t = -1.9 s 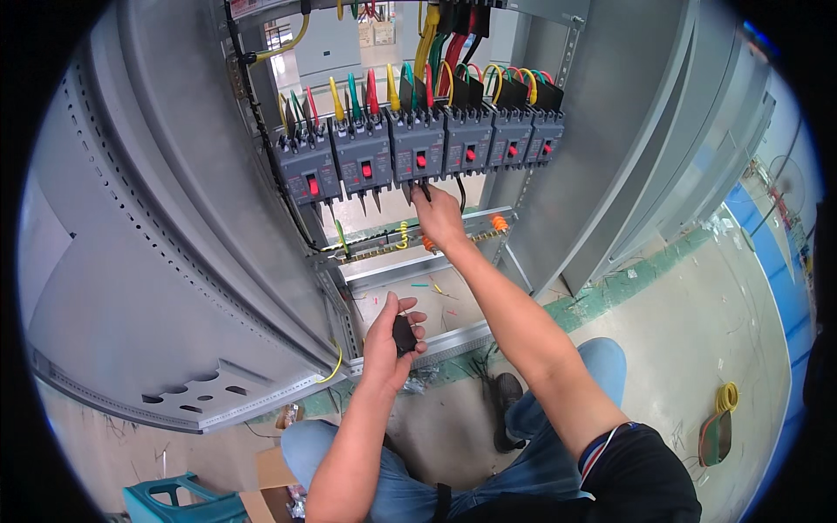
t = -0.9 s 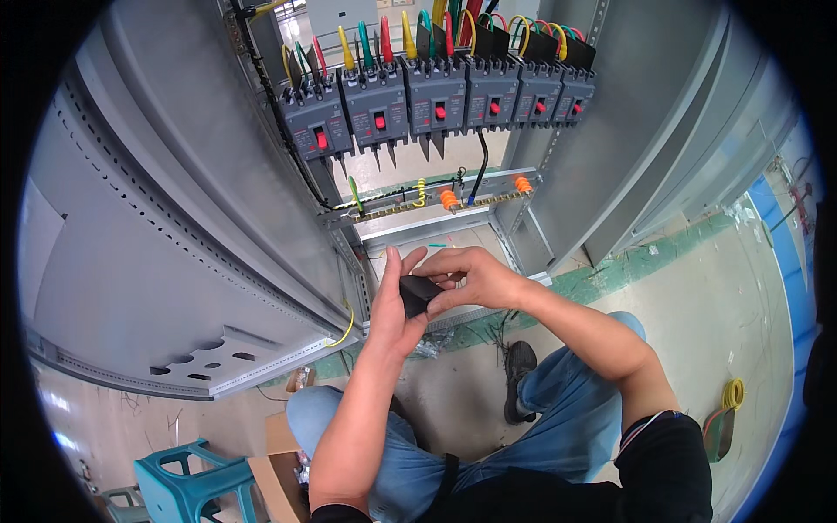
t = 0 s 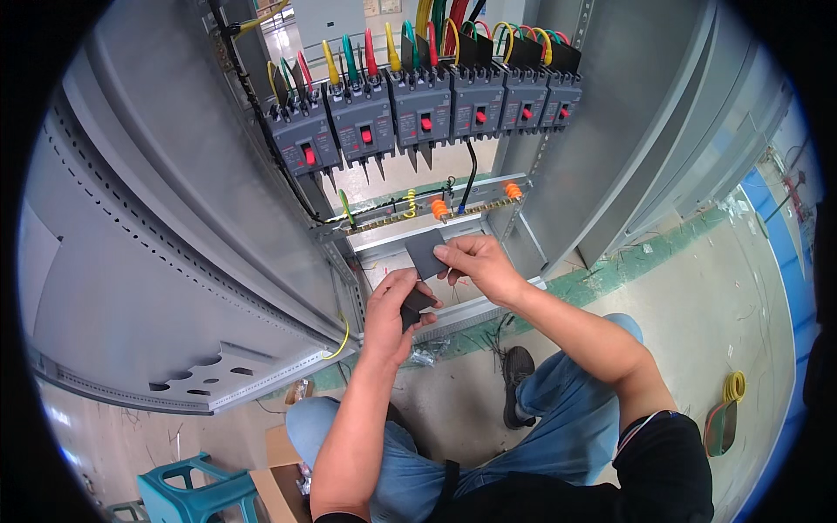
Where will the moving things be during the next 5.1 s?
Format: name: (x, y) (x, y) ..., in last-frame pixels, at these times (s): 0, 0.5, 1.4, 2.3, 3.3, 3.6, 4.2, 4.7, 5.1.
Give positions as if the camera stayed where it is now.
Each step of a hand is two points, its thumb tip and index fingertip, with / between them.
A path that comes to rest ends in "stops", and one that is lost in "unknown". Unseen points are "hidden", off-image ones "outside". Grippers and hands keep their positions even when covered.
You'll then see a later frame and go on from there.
stack of black insulating plates: (415, 307) (420, 301) (411, 304) (400, 302) (402, 290) (409, 293) (405, 296) (406, 295) (392, 298)
black insulating plate: (426, 254) (435, 268) (473, 156) (459, 150) stops
black insulating plate: hidden hidden hidden hidden (438, 258) (493, 177) (486, 150) (479, 142) (474, 148)
left hand: (409, 273)/(420, 274) (422, 276)/(427, 284) (402, 269)/(416, 278) (382, 266)/(402, 270) (424, 278)/(428, 285) (427, 274)/(433, 266) (424, 278)/(431, 272) (424, 276)/(432, 273) (356, 260)/(405, 260)
right hand: (439, 250)/(441, 270) (442, 273)/(429, 241) (463, 156)/(462, 159) (421, 217)/(423, 219) (427, 273)/(413, 269) (471, 182)/(463, 188) (472, 152)/(470, 158) (466, 141)/(467, 146) (446, 205)/(455, 202)

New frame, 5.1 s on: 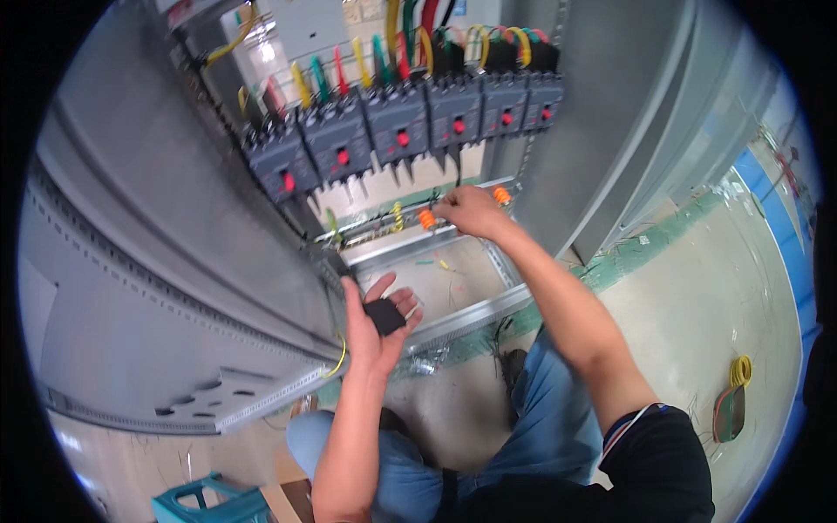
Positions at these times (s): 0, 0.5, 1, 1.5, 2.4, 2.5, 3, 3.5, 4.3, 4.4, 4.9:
stack of black insulating plates: (385, 315) (407, 310) (426, 319) (441, 312) (427, 325) (425, 327) (408, 318) (428, 312) (440, 300) (424, 287) (432, 313)
black insulating plate: hidden hidden (454, 276) (503, 185) (490, 152) (482, 149) stops
black insulating plate: hidden hidden hidden hidden hidden hidden hidden (443, 283) (472, 243) (500, 192) (507, 155)
left hand: (345, 280)/(395, 276) (370, 272)/(420, 268) (425, 284)/(446, 292) (437, 272)/(459, 280) (426, 288)/(444, 296) (426, 289)/(444, 297) (382, 279)/(417, 282) (408, 266)/(441, 277) (451, 279)/(449, 262) (442, 272)/(439, 262) (420, 273)/(444, 282)
right hand: (434, 216)/(443, 211) (423, 331)/(404, 290) (445, 288)/(445, 277) (469, 188)/(461, 193) (472, 154)/(470, 158) (467, 152)/(467, 156) (432, 294)/(426, 269) (443, 291)/(442, 290) (451, 243)/(434, 263) (478, 195)/(468, 207) (496, 157)/(494, 155)

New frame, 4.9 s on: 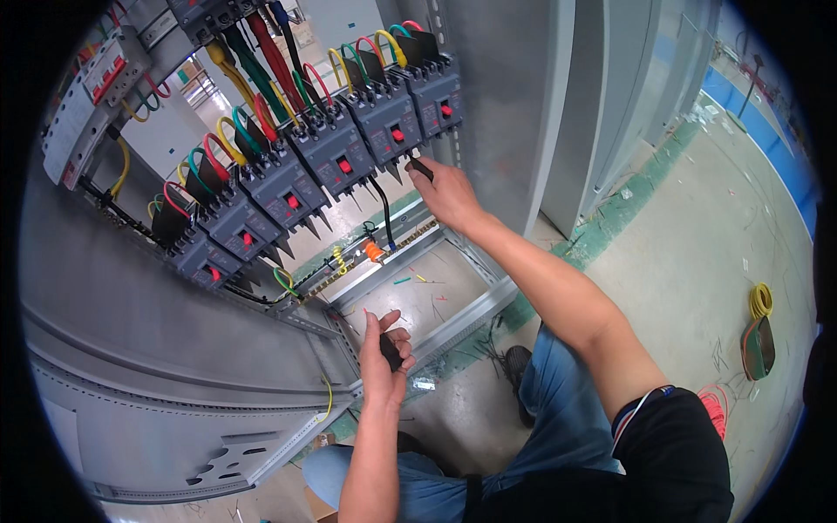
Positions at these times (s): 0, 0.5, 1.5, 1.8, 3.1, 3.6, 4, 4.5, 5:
black insulating plate: hidden hidden hidden (371, 322) (451, 151) (439, 148) stops
black insulating plate: hidden hidden hidden hidden (376, 339) (380, 344) (384, 362) (385, 359) (391, 322)
left hand: (366, 316)/(397, 315) (367, 320)/(398, 320) (331, 315)/(390, 307) (362, 314)/(386, 304) (396, 319)/(398, 319) (399, 328)/(401, 327) (376, 331)/(388, 332) (363, 325)/(384, 320) (352, 313)/(402, 315)
right hand: (414, 172)/(415, 169) (406, 169)/(412, 174) (398, 363)/(371, 326) (399, 340)/(378, 303) (444, 157)/(444, 155) (429, 150)/(432, 156) (421, 151)/(429, 155) (416, 189)/(425, 187) (397, 325)/(404, 324)

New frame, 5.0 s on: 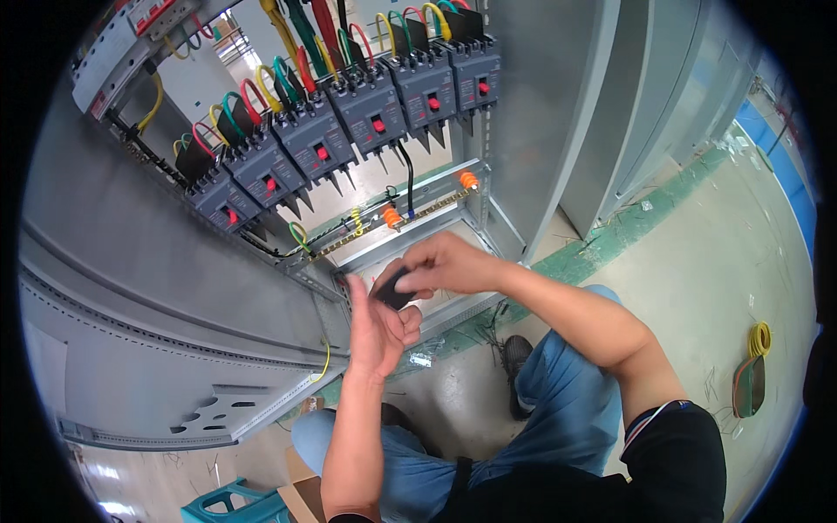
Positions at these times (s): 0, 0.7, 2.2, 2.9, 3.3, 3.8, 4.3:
black insulating plate: (396, 289) (415, 253) (459, 124) hidden hidden hidden hidden
teal plastic stool: (232, 505) (232, 505) (232, 505) (232, 505) (232, 505) (232, 505) outside
left hand: (359, 275)/(408, 284) (401, 289)/(408, 285) (402, 308)/(405, 297) (301, 417)/(285, 400) outside (396, 521)/(391, 517) (241, 521)/(227, 515)
right hand: (402, 293)/(409, 292) (404, 245)/(400, 253) (461, 126)/(465, 127) (478, 236)/(470, 225) (507, 286)/(498, 274) (498, 356)/(491, 335) (520, 376)/(516, 358)

